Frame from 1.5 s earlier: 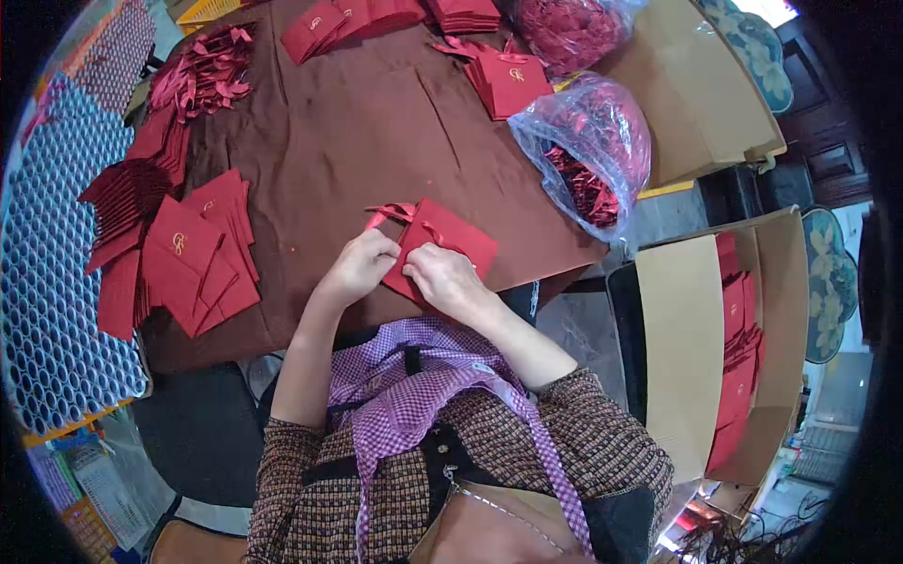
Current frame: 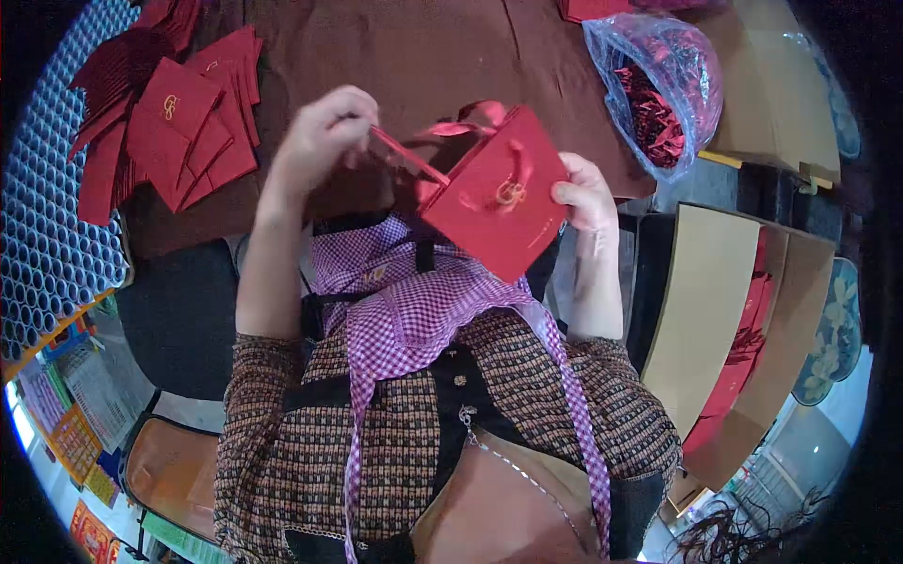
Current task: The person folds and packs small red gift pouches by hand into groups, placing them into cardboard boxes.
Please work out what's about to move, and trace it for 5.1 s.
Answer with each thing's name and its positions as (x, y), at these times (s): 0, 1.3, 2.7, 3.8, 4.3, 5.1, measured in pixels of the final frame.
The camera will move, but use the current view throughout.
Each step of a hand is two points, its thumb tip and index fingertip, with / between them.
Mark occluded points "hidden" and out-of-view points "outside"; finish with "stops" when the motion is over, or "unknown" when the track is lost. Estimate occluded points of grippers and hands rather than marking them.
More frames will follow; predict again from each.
red gift pouch with gold logo and ribbon handles: (499, 195) (498, 147) (457, 148) outside outside outside
left hand: (367, 126)/(371, 125) (410, 180)/(418, 156) (408, 163)/(414, 152) (390, 135)/(395, 132) stops
right hand: (553, 188)/(536, 160) (551, 165)/(547, 141) (544, 190)/(541, 184) outside (623, 7)/(629, 18) outside

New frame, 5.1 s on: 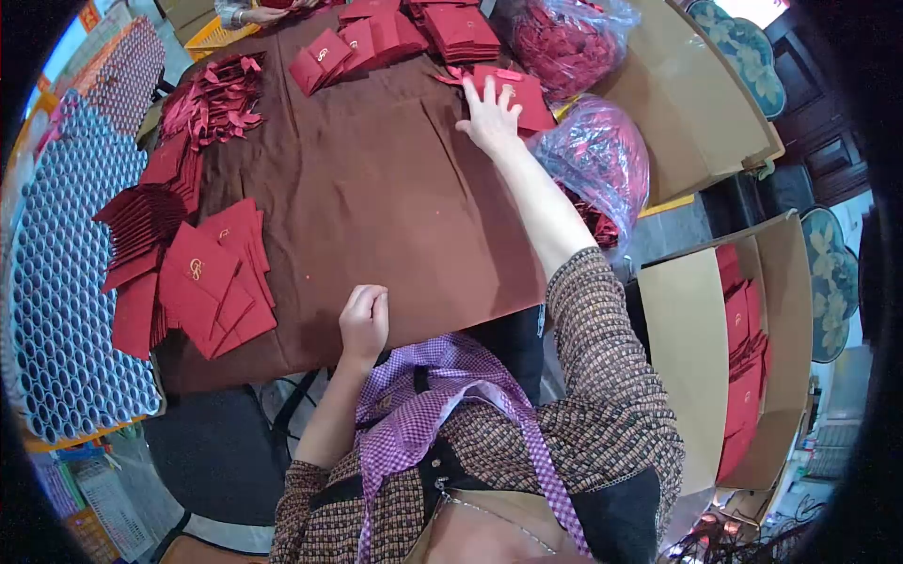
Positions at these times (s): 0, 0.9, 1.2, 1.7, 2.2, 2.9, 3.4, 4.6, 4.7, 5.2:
red gift pouch with gold logo: (198, 272) (198, 272) (199, 275) (195, 274) (320, 270) (413, 265) (420, 273) (436, 288) (437, 290) (444, 296)
left hand: (380, 294)/(381, 291) (265, 325)/(250, 318) (229, 307)/(180, 305) (210, 311)/(175, 310) (321, 336)/(276, 298) (408, 281)/(347, 239) (390, 304)/(367, 249) (401, 283)/(393, 262) (405, 285)/(388, 256) (414, 286)/(409, 274)
right hand: (467, 117)/(472, 82) (493, 130)/(492, 102) (399, 179)/(394, 166) (359, 278)/(351, 266) (373, 263)/(357, 249) (446, 278)/(434, 249) (462, 259)/(449, 240) (487, 254)/(481, 243) (488, 252)/(479, 241) (477, 252)/(468, 238)

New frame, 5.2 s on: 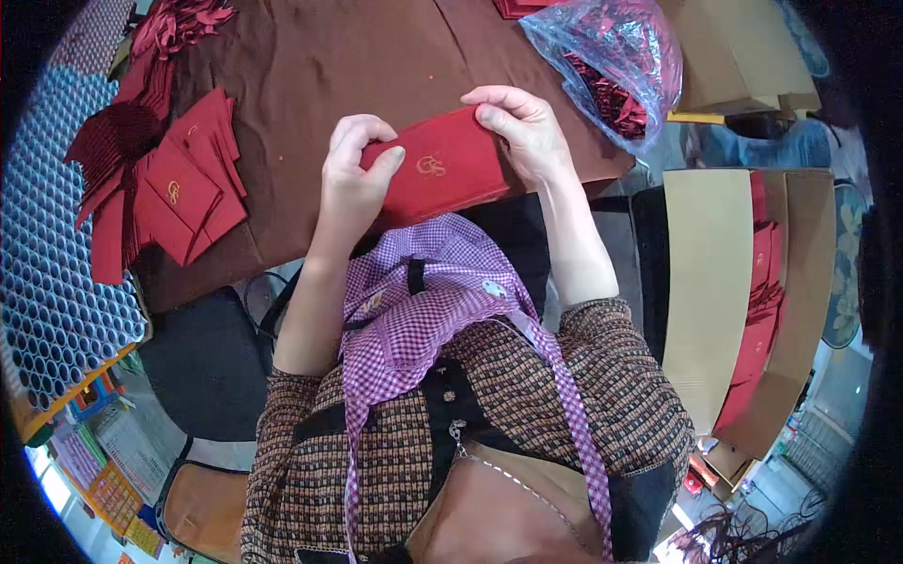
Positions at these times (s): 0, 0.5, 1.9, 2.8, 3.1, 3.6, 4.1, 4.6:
red gift pouch with gold logo: (435, 168) (445, 175) (454, 202) (394, 165) stops
red ribbon: hidden hidden hidden hidden hidden hidden (550, 68) (447, 147)
left hand: (395, 152)/(388, 137) (404, 159)/(402, 147) (426, 164)/(439, 149) (362, 124)/(361, 106) (366, 131)/(370, 118) stops
right hand: (476, 113)/(465, 98) (460, 114)/(444, 111) (451, 120)/(430, 122) (589, 46)/(581, 19) (590, 9)/outside (570, 53)/(567, 52) (462, 112)/(458, 110) (436, 121)/(422, 106)

